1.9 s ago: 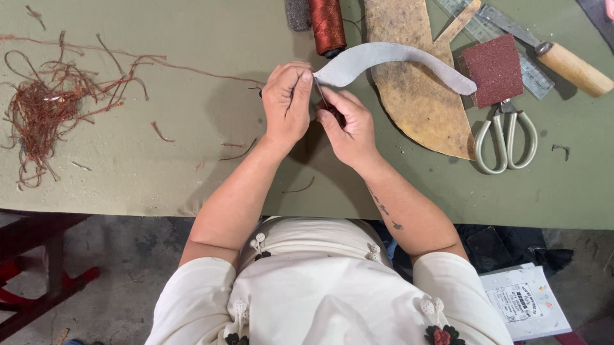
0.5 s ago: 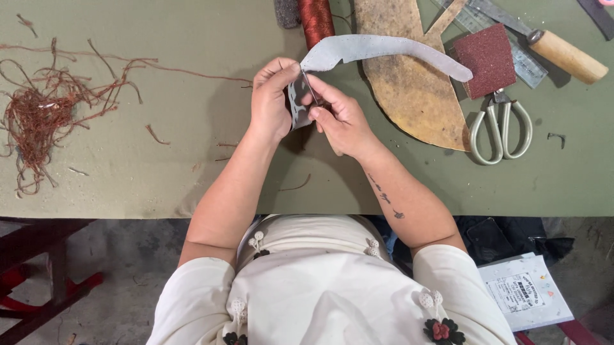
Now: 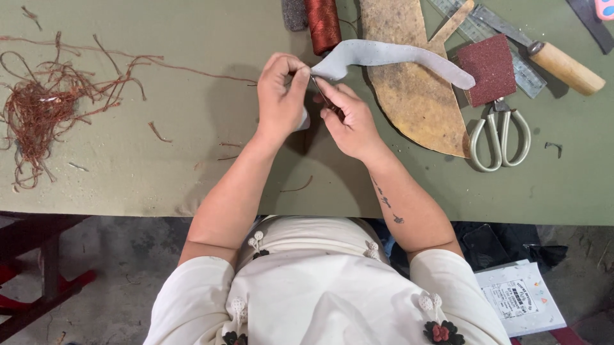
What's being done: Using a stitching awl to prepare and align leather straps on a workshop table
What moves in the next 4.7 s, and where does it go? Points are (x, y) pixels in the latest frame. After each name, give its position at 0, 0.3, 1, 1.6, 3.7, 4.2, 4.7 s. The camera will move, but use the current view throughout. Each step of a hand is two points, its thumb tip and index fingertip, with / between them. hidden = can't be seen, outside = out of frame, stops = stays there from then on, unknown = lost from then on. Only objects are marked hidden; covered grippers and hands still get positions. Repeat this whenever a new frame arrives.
black and grey leather strap: (342, 58) (338, 57) (337, 55) (348, 60) (309, 45) (314, 79) (316, 79)
wooden-handled stitching awl: (330, 105) (332, 101) (330, 103) (338, 118) (565, 286) (407, 154) (375, 126)
long brown thread: (163, 65) (163, 65) (163, 65) (163, 65) (418, 173) (355, 188) (355, 188)
left hand: (304, 70)/(304, 76) (307, 69)/(307, 80) (311, 67)/(312, 73) (320, 77)/(321, 87) (271, 58)/(274, 65) (288, 75)/(289, 80) (277, 72)/(289, 63)
right hand: (326, 111)/(316, 80) (328, 108)/(322, 77) (324, 110)/(317, 84) (330, 99)/(324, 91) outside (388, 137)/(385, 129) (355, 122)/(356, 109)

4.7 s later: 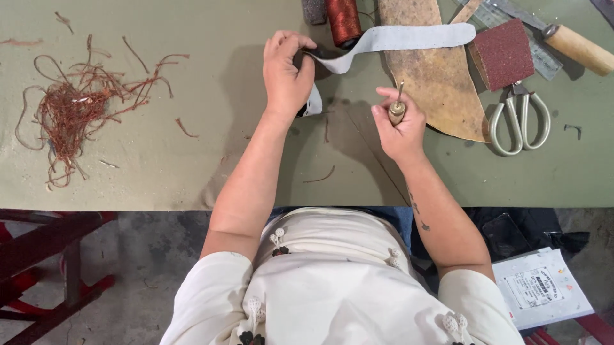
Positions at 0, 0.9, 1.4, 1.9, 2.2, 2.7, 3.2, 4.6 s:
black and grey leather strap: (340, 64) (331, 73) (335, 79) (362, 55) (357, 57) (375, 69) (387, 74) (365, 47)
wooden-handled stitching awl: (397, 108) (355, 79) (346, 89) (378, 79) (370, 78) (394, 68) (525, 67) (481, 46)
long brown thread: (384, 168) (384, 168) (384, 168) (384, 168) (384, 168) (384, 168) (365, 180) (286, 166)
left hand: (301, 59)/(314, 49) (323, 67)/(315, 58) (327, 58)/(321, 62) (336, 66)/(343, 81) (352, 69)/(342, 76) (357, 82)/(347, 88) (337, 102)/(333, 100) (257, 25)/(261, 21)
right hand: (377, 106)/(378, 93) (336, 93)/(331, 78) (326, 105)/(334, 104) (355, 71)/(377, 88) (344, 78)/(346, 69) (357, 72)/(370, 60) (507, 42)/(517, 42) (459, 30)/(464, 30)

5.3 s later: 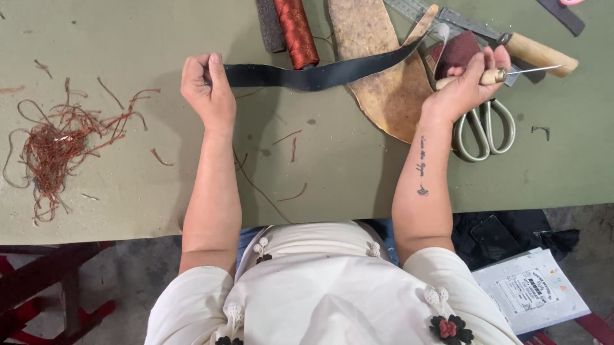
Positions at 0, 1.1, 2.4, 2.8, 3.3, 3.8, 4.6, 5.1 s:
black and grey leather strap: (336, 75) (363, 70) (288, 82) (285, 84) (293, 77) (303, 77) (314, 67) (301, 83)
wooden-handled stitching awl: (497, 76) (400, 60) (310, 108) (310, 108) (312, 105) (314, 106) (334, 86) (321, 96)
left hand: (212, 57)/(220, 69) (359, 79)/(349, 69) (273, 72)/(284, 76) (274, 73)/(285, 76) (286, 75)/(284, 77) (293, 80)/(293, 85) (227, 108)/(225, 108) (129, 117)/(123, 111)
right hand: (480, 57)/(498, 48) (400, 59)/(397, 40) (310, 118)/(301, 96) (313, 118)/(300, 96) (313, 115)/(303, 90) (312, 112)/(306, 85) (328, 95)/(332, 70) (316, 103)/(315, 86)

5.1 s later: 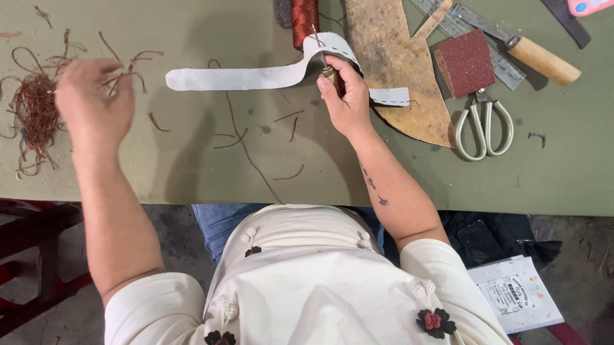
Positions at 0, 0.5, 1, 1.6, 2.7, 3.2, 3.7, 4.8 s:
black and grey leather strap: (309, 56) (324, 43) (312, 55) (303, 65) (315, 54) (323, 43) (322, 55) (326, 48)
long brown thread: (245, 149) (245, 149) (274, 167) (243, 173) hidden (213, 50) stops
left hand: (127, 70)/(121, 62) (313, 38)/(327, 27) (308, 45)/(306, 51) (288, 31)/(294, 34) unknown
right hand: (322, 77)/(322, 61) (324, 77)/(326, 59) (320, 77)/(322, 61) (314, 85)/(314, 69) (332, 66)/(333, 51) (329, 71)/(327, 54) (323, 82)/(325, 61) (322, 80)/(322, 61)

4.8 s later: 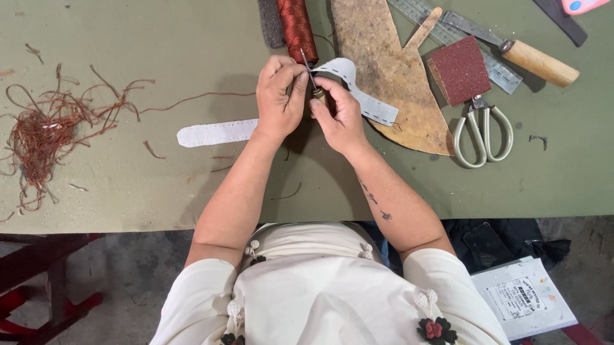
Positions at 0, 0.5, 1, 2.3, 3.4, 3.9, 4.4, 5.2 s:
black and grey leather strap: (315, 71) (302, 69) (297, 73) (287, 70) (287, 78) (288, 80) (289, 78) (291, 70)
wooden-handled stitching awl: (318, 94) (316, 97) (317, 99) (309, 103) (314, 99) (317, 98) (319, 96) (316, 102)
left hand: (303, 71)/(305, 74) (295, 68)/(298, 77) (290, 67)/(295, 74) (282, 62)/(284, 70) (291, 63)/(294, 67) (294, 65)/(295, 71) (290, 63)/(296, 68) (287, 59)/(292, 59)
right hand: (313, 101)/(312, 82) (314, 100)/(308, 73) (315, 104)/(305, 78) (308, 106)/(299, 81) (314, 100)/(305, 87) (316, 98)/(307, 86) (317, 100)/(310, 87) (315, 104)/(307, 93)

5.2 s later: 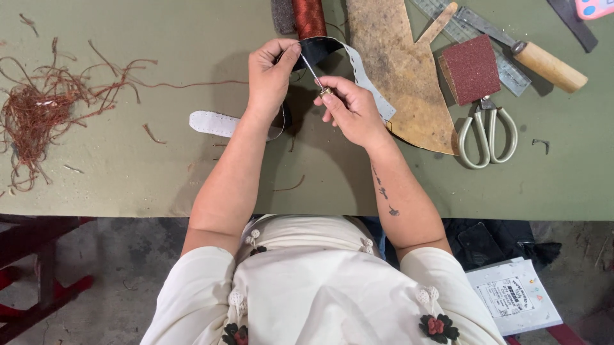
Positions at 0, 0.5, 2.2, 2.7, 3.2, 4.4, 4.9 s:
black and grey leather strap: (301, 58) (304, 59) (315, 62) (231, 62) (278, 55) (345, 53) (341, 71)
wooden-handled stitching awl: (325, 92) (328, 89) hidden hidden hidden (459, 51) (463, 51)
long brown thread: (187, 85) (187, 85) hidden hidden (395, 140) stops
left hand: (298, 46)/(303, 46) (302, 48)/(307, 49) (307, 56)/(312, 61) (217, 21)/(215, 35) (254, 34)/(233, 13) (292, 52)/(306, 53) (312, 82)/(315, 81)

